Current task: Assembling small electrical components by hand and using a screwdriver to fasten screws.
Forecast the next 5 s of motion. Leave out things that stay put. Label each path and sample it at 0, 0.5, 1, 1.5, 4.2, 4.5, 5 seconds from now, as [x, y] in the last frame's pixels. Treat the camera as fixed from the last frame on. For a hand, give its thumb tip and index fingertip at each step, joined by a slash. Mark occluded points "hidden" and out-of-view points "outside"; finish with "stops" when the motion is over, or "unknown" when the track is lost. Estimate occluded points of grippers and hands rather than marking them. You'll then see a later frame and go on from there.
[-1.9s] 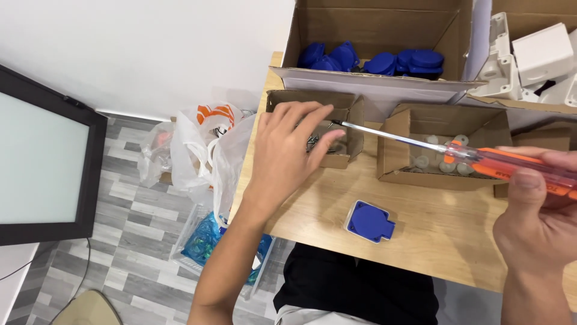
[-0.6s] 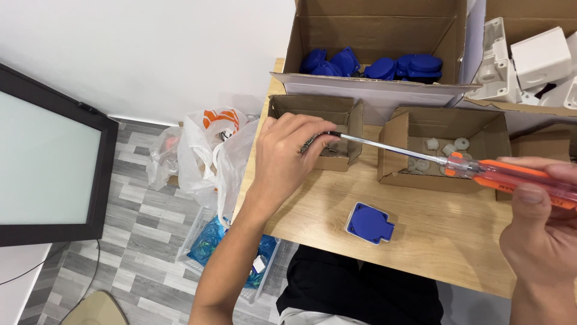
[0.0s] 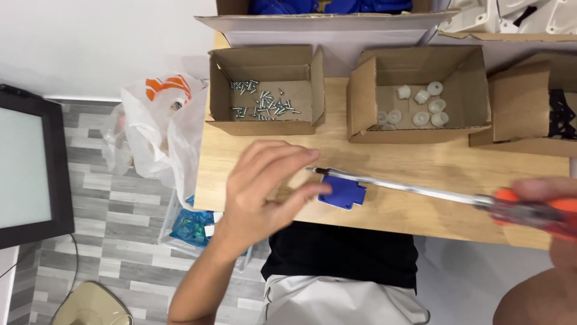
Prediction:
orange-handled screwdriver: [478, 165] [511, 205] [453, 180] [427, 172] hidden hidden [411, 173]
blue and white electrical socket: [342, 190] [347, 193] [346, 175] stops
small silver screw: [343, 150] [385, 187] [367, 173] [361, 171] hidden hidden [375, 177]
left hand: [333, 190]/[315, 157] [372, 212]/[356, 181] [356, 194]/[365, 162] stops

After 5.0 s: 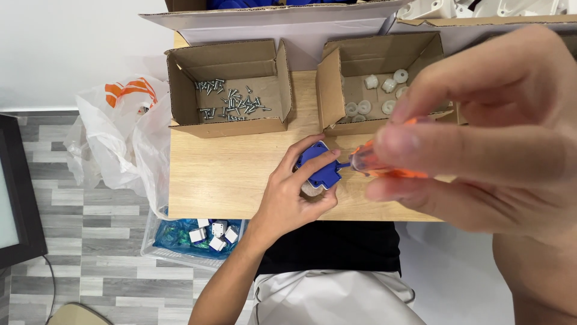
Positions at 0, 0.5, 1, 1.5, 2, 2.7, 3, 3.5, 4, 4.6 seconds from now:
orange-handled screwdriver: [371, 159] [374, 151] [372, 153] [366, 150] [367, 140] [378, 142] [374, 144] stops
right hand: [422, 156]/[402, 118] [404, 153]/[395, 106] [371, 186]/[373, 120] [355, 170]/[375, 116] [369, 192]/[381, 114] [390, 149]/[381, 86] [373, 162]/[384, 101] [403, 157]/[391, 108] [363, 179]/[383, 119] [387, 161]/[398, 99]

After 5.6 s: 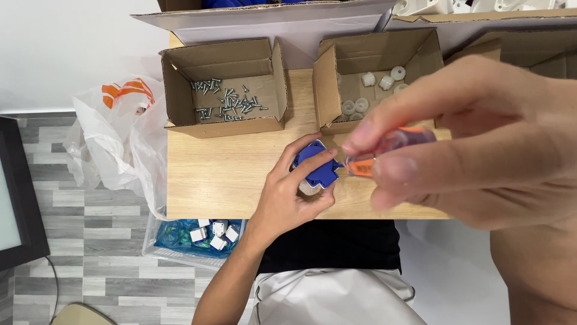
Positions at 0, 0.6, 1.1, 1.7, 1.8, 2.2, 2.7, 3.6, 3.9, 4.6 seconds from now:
orange-handled screwdriver: [370, 160] [379, 188] [368, 148] [376, 164] [373, 153] [377, 113] [380, 76] [352, 87] [398, 157] [372, 212]
small silver screw: hidden hidden hidden hidden hidden hidden hidden [226, 81] [272, 139] [259, 194]
left hand: [330, 184]/[334, 152] [329, 184]/[333, 154] [330, 183]/[335, 155] [342, 174]/[330, 151] [342, 174]/[330, 150] [340, 175]/[326, 148] [338, 173]/[326, 146] [324, 196]/[303, 151] [237, 182]/[248, 149] [261, 201]/[264, 187]
right hand: [364, 187]/[379, 167] [420, 174]/[373, 161] [392, 34]/[354, 29] [400, 143]/[365, 145] [397, 138]/[395, 127] unknown

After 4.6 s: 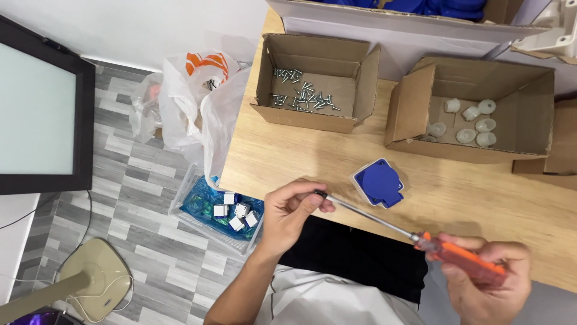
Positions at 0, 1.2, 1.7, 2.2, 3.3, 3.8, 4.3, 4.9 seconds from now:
orange-handled screwdriver: [424, 242] [440, 269] [528, 292] [524, 269] [485, 244] [482, 237] [477, 236] [478, 230]
small silver screw: [316, 191] [335, 217] [381, 238] [386, 211] [401, 202] [403, 202] [402, 202] [411, 199]
left hand: [320, 199]/[326, 187] [336, 218]/[340, 213] [367, 224]/[378, 178] [391, 205]/[399, 177] [396, 205]/[403, 174] stops
right hand: [448, 266]/[478, 257] [460, 293]/[465, 290] outside/[570, 293] outside/[568, 262] [490, 285]/[552, 237] [537, 288]/[540, 232] [438, 285]/[539, 250] [528, 275]/[534, 212]

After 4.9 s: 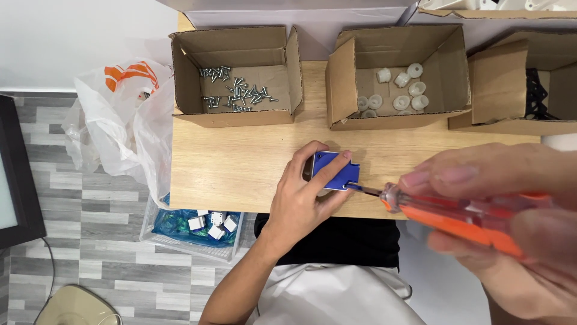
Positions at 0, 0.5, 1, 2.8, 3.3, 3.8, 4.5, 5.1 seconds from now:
orange-handled screwdriver: [410, 203] hidden hidden hidden hidden [398, 204] [424, 204] [428, 234]
small silver screw: [345, 185] hidden hidden hidden hidden [349, 188] [360, 235] [371, 292]

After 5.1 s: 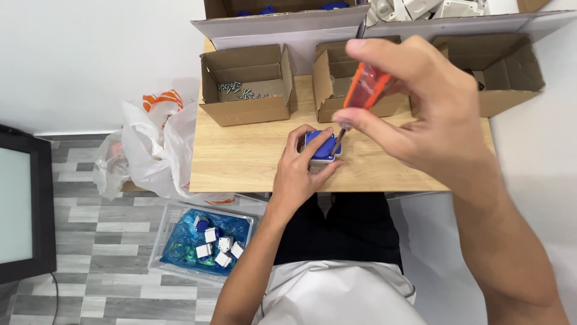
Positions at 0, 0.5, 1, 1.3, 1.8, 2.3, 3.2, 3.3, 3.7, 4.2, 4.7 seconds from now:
orange-handled screwdriver: [356, 104] [342, 129] [354, 115] [350, 109] [376, 107] [424, 106] [288, 71] [285, 70] [304, 64] [390, 103] [392, 159]
blue and white electrical socket: [322, 145] [322, 148] [320, 153] [321, 151] [318, 149] [311, 138] [310, 131] stops
small silver screw: [332, 156] [335, 173] hidden hidden hidden hidden hidden hidden hidden hidden hidden
small silver screw: hidden hidden hidden hidden hidden hidden hidden [234, 65] [240, 57] [281, 85] [286, 142]
left hand: [340, 162]/[330, 131] [341, 164]/[331, 132] [341, 161]/[321, 132] [341, 153]/[317, 131] [341, 156]/[319, 129] [335, 149]/[313, 121] [331, 138]/[316, 117] [331, 138]/[316, 117] [334, 141]/[319, 117] [282, 123]/[260, 97] [294, 139]/[290, 123]
right hand: [333, 111]/[355, 51] [350, 127]/[329, 77] [348, 109]/[365, 57] [340, 104]/[361, 56] [377, 110]/[403, 54] [466, 110]/[449, 99] [311, 80]/[317, 75] [308, 78]/[313, 70] [331, 73]/[341, 62] [441, 108]/[446, 95] [439, 162]/[445, 151]

